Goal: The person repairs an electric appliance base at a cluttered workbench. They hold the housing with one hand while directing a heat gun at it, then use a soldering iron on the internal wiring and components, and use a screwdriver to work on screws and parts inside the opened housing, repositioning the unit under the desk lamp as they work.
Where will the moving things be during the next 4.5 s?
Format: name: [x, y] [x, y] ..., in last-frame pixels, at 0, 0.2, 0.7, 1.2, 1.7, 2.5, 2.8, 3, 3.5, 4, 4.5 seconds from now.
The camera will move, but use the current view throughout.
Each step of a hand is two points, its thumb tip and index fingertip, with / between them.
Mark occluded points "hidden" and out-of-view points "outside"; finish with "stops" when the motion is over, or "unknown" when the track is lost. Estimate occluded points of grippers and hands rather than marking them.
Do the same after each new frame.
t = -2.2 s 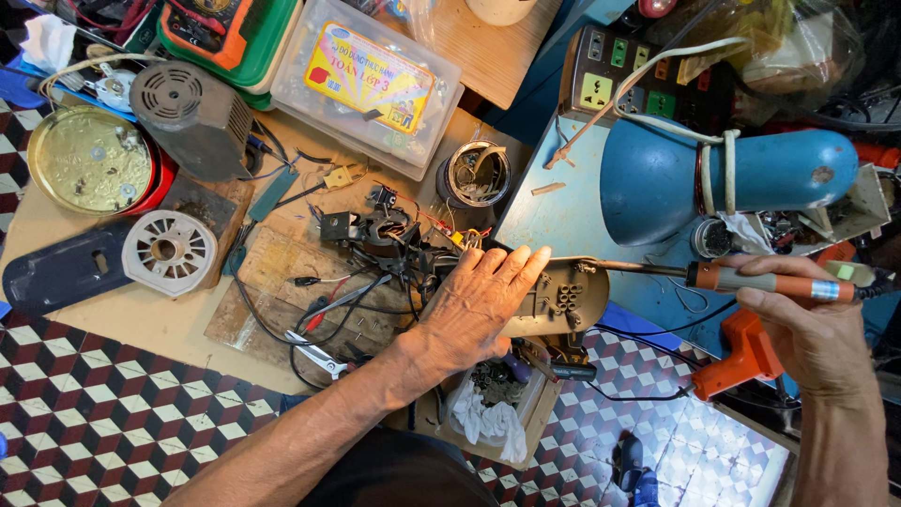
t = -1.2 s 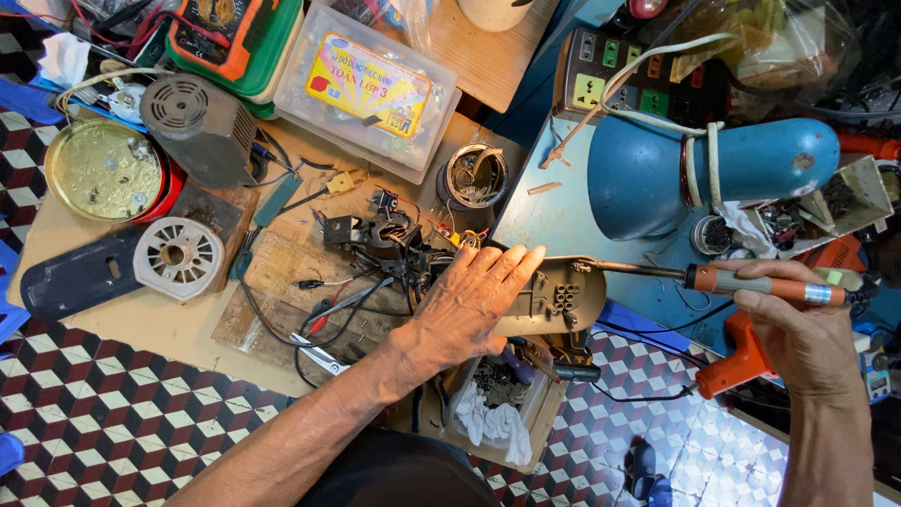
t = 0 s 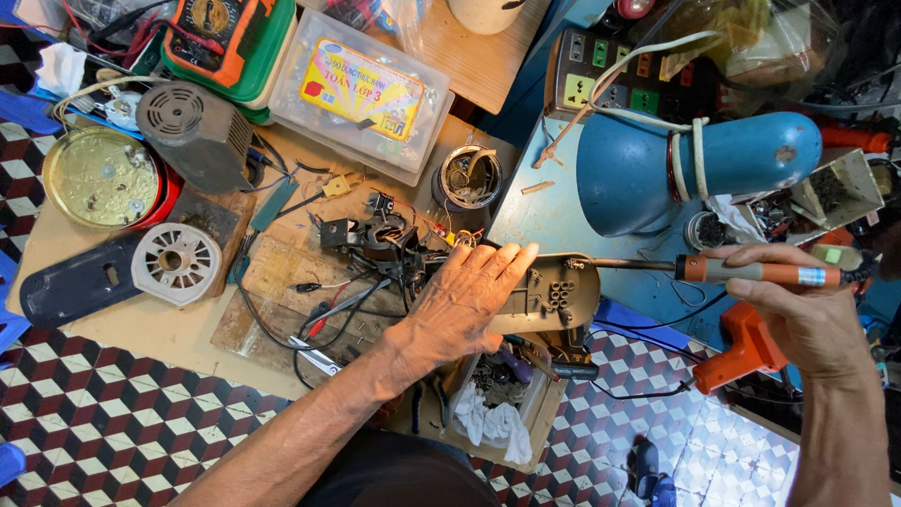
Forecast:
beige plastic appliance base housing: [534, 294] [533, 295] [532, 296] [533, 295] [525, 300] [515, 318] [512, 315] [513, 321] [510, 315] [516, 311] [522, 295]
orange and grey soldering iron: [718, 269] [718, 261] [716, 263] [710, 300] [689, 347] [624, 492] [629, 501] [629, 480] [501, 406] [496, 390] [496, 390]
purple-handled screwdriver: [515, 366] [515, 366] [515, 366] [515, 366] [515, 366] [515, 366] [515, 366] [515, 366] [515, 366] [495, 348] [597, 402]
left hand: [498, 341]/[533, 245] [499, 342]/[532, 245] [499, 344]/[533, 245] [497, 344]/[532, 245] [499, 349]/[530, 250] [537, 284]/[576, 267] [536, 283]/[573, 266] [536, 288]/[573, 271] [519, 273]/[553, 244] [481, 316]/[477, 296] [552, 261]/[551, 232]
right hand: [734, 288]/[738, 261] [736, 283]/[736, 255] [734, 286]/[733, 263] [725, 321]/[736, 296] [686, 363]/[698, 343] [613, 497]/[627, 485] outside/[633, 497] [623, 490]/[622, 469] [503, 390]/[491, 388] [496, 358]/[503, 355] [591, 417]/[598, 385]

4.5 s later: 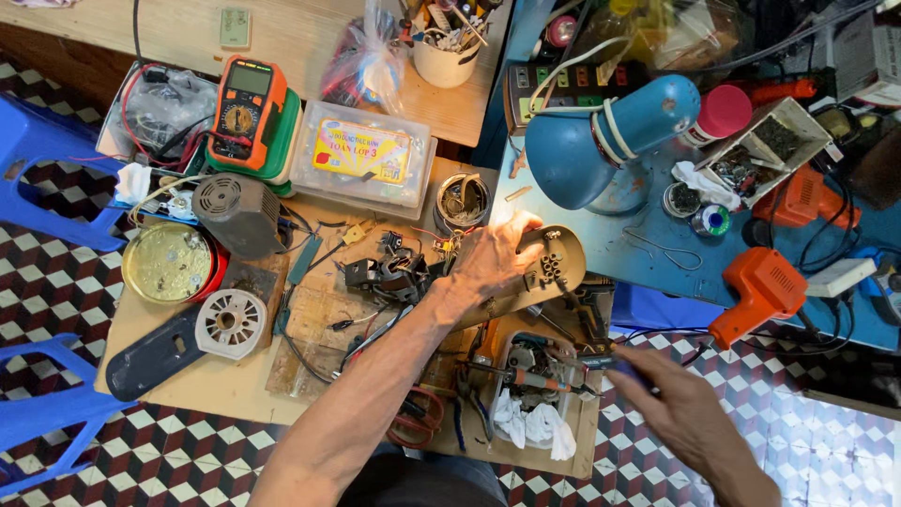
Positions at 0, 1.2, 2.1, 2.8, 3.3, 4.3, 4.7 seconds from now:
purple-handled screwdriver: [614, 361] [647, 258] [651, 257] [640, 246] [630, 231] [631, 232] [639, 234]
left hand: [545, 246]/[539, 222] [551, 248]/[551, 230] [558, 247]/[550, 232] [558, 251]/[552, 239] [552, 241]/[547, 228] [556, 250]/[556, 236] [554, 253]/[560, 235]
right hand: [613, 376]/[616, 350] [670, 266]/[677, 256] [674, 265]/[681, 257] [667, 268]/[674, 245] [655, 243]/[674, 222] [651, 253]/[665, 222] [661, 231]/[693, 229]

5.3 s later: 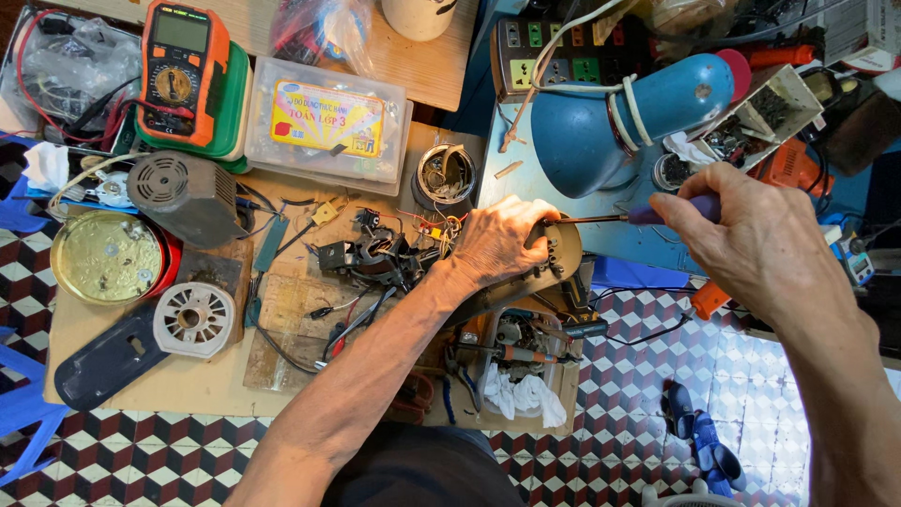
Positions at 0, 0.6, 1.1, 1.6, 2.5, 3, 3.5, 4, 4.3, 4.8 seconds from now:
right hand: [666, 218]/[696, 213] [652, 208]/[677, 213] [649, 222]/[673, 208] [640, 226]/[657, 203] [642, 206]/[684, 204] [644, 218]/[668, 203] [657, 209]/[691, 221] [658, 222]/[697, 208] [657, 234]/[671, 204] [654, 222]/[679, 204]

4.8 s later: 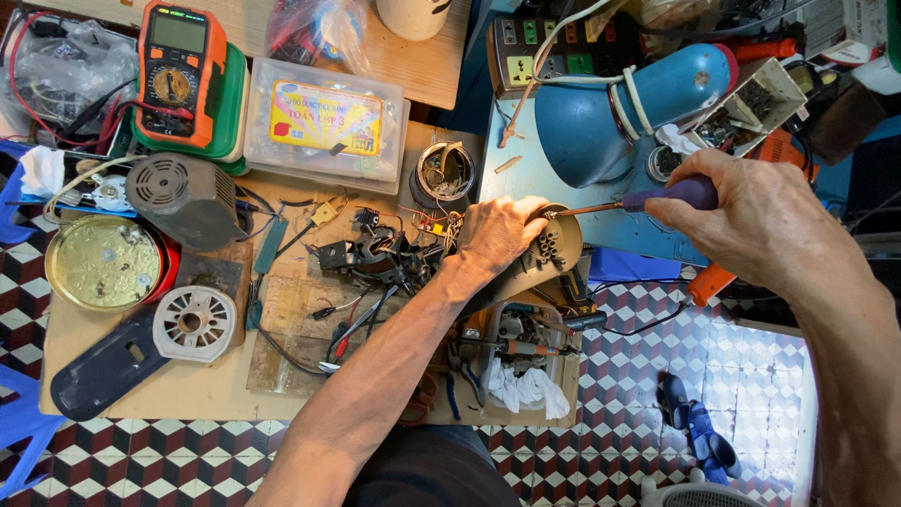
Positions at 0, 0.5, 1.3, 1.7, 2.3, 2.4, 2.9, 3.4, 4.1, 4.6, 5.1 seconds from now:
beige plastic appliance base housing: [522, 268] [521, 268] [504, 259] [499, 259] [489, 262] [489, 262] [503, 261] [512, 260] stops
orange and grey soldering iron: [517, 346] [517, 346] [517, 346] [517, 346] [530, 365] [565, 376] [588, 333] [561, 285] [557, 279] stops
purple-handled screwdriver: [636, 203] [635, 203] [585, 354] [546, 327] [533, 296] stops
left hand: [547, 220]/[549, 205] [546, 219]/[547, 206] [494, 245]/[495, 228] [477, 295]/[472, 228] [360, 254]/[374, 269] [374, 252]/[403, 291] [437, 250]/[470, 253] [445, 258]/[474, 264] [444, 260]/[474, 268] [413, 269]/[431, 293] [491, 325]/[493, 246]
right hand: [654, 210]/[677, 193] [651, 204]/[679, 197] [575, 350]/[572, 343] [533, 311]/[538, 295] [532, 348]/[527, 350] [573, 366]/[565, 366] [576, 337]/[594, 324] [549, 292]/[564, 281] [545, 285]/[556, 272] [546, 293]/[559, 279] [548, 281]/[562, 268]

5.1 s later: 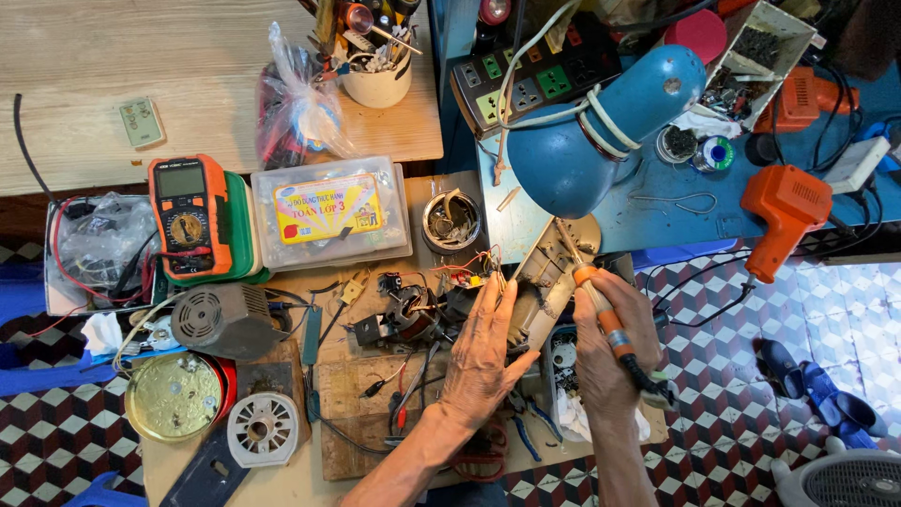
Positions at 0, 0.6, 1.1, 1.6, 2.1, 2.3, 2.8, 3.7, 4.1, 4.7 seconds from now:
beige plastic appliance base housing: [543, 282] [535, 271] [535, 274] [536, 272] [549, 285] [547, 286] [544, 282] [530, 262] stops
orange and grey soldering iron: [591, 289] [558, 283] [554, 277] [565, 278] [612, 295] [618, 300] [622, 293] [616, 275] stops
left hand: [536, 355]/[512, 277] [529, 366]/[513, 286] [509, 358]/[511, 289] [534, 365]/[513, 290] [537, 367]/[511, 288] [536, 367]/[510, 288] [532, 360]/[506, 276] [516, 338]/[483, 250] stops
right hand: [581, 298]/[592, 280] [545, 269]/[559, 252] [544, 270]/[557, 259] [555, 268]/[566, 255] [599, 308]/[608, 287] [602, 315]/[612, 291] [606, 306]/[612, 284] [598, 283]/[602, 261] [589, 291]/[594, 269] [592, 284]/[598, 262]

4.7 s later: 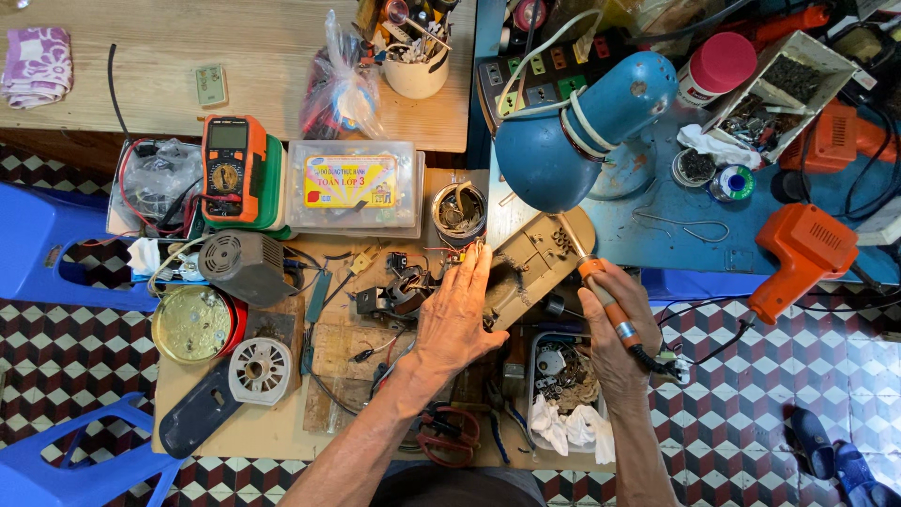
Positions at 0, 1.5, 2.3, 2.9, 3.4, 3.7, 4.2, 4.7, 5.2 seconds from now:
beige plastic appliance base housing: [531, 266] [529, 268] [529, 268] [528, 268] [529, 266] [528, 267] [493, 279] [445, 286] [464, 282]
orange and grey soldering iron: [598, 284] [591, 291] [605, 287] [613, 282] [613, 283] [617, 292] [688, 337] [589, 263] [627, 267]
left hand: [503, 339]/[483, 245] [510, 341]/[486, 246] [510, 340]/[485, 244] [506, 340]/[484, 242] [507, 340]/[485, 244] [506, 340]/[484, 243] [451, 358]/[430, 256] [405, 365]/[385, 267] [423, 359]/[411, 255]
right hand: [583, 298]/[594, 277] [578, 307]/[585, 287] [598, 300]/[608, 277] [605, 294]/[614, 272] [606, 293]/[614, 271] [610, 303]/[617, 278] [683, 344]/[701, 327] [578, 270]/[588, 252] [617, 275]/[626, 258]

